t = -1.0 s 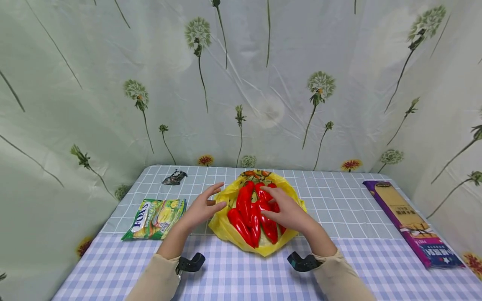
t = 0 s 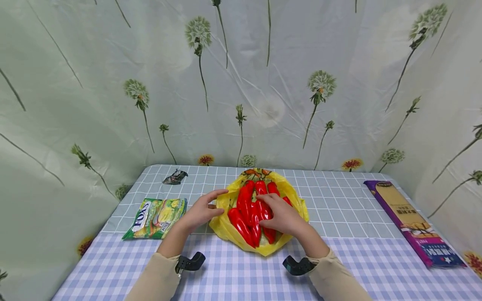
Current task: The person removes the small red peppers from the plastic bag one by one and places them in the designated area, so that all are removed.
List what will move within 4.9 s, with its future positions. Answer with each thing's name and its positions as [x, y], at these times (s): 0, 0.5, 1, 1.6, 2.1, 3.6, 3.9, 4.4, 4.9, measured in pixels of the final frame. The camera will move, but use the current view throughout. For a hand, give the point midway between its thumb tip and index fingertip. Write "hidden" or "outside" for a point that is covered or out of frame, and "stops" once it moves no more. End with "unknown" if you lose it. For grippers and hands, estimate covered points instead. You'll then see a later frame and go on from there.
red chili pepper: [266, 218] [269, 210] [275, 194] [292, 181] [304, 180] [315, 194] stops
right hand: [255, 212] [259, 206] [268, 188] [287, 175] [299, 174] [313, 188] stops

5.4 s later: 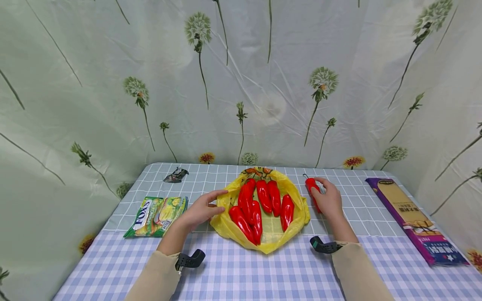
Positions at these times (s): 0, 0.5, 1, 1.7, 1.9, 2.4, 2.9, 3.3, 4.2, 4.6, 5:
red chili pepper: [246, 201] [246, 201] [246, 201] [246, 201] [246, 201] [246, 201] [246, 201] [246, 202] [249, 200] [251, 195] [256, 190]
right hand: [313, 184] [306, 175] [288, 176] [262, 189] [256, 193] [247, 197] [243, 201] [241, 204] [242, 200] [246, 197] [252, 192]

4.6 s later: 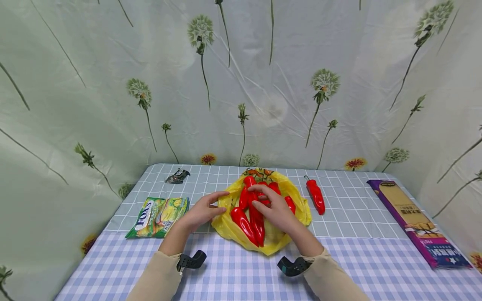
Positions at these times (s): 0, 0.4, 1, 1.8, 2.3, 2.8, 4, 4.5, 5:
red chili pepper: [252, 196] [258, 191] [271, 185] [292, 180] [306, 177] [316, 180] [329, 190] [329, 194] [329, 196]
right hand: [247, 197] [254, 193] [267, 187] [290, 179] [305, 175] [315, 175] [331, 184] [331, 188] [331, 191]

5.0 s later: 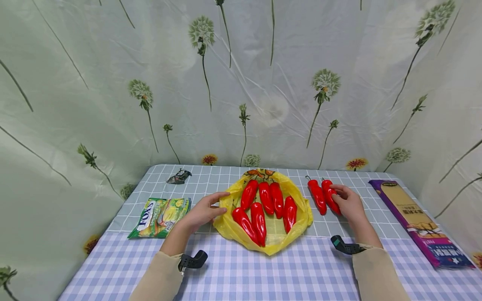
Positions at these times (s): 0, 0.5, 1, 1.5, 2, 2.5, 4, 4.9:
right hand: [333, 191] [333, 192] [337, 187] [330, 177] [313, 176] [292, 185] [258, 212] [255, 215]

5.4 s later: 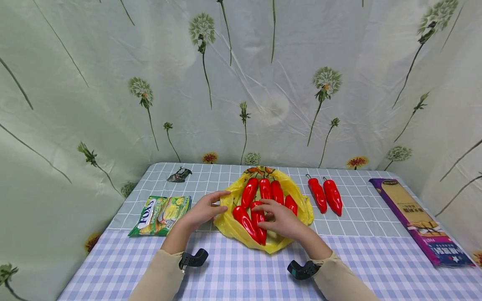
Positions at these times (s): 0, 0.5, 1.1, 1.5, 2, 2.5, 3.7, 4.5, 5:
red chili pepper: [258, 221] [260, 222] [262, 221] [265, 216] [271, 207] [281, 199] [306, 183] [325, 180] [336, 181]
right hand: [252, 219] [254, 219] [255, 216] [257, 212] [266, 204] [275, 196] [304, 174] [324, 172] [336, 172]

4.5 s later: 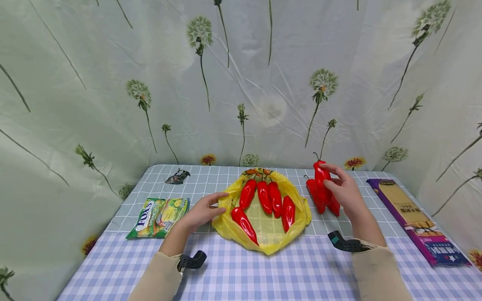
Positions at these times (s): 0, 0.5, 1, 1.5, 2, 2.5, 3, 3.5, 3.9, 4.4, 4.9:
red chili pepper: [322, 181] [334, 182] [342, 187] [345, 193] [345, 197] [344, 198] [342, 198] stops
right hand: [321, 172] [333, 173] [343, 178] [347, 184] [346, 189] [343, 191] [342, 192] [341, 192] [344, 190] [342, 181] [334, 174]

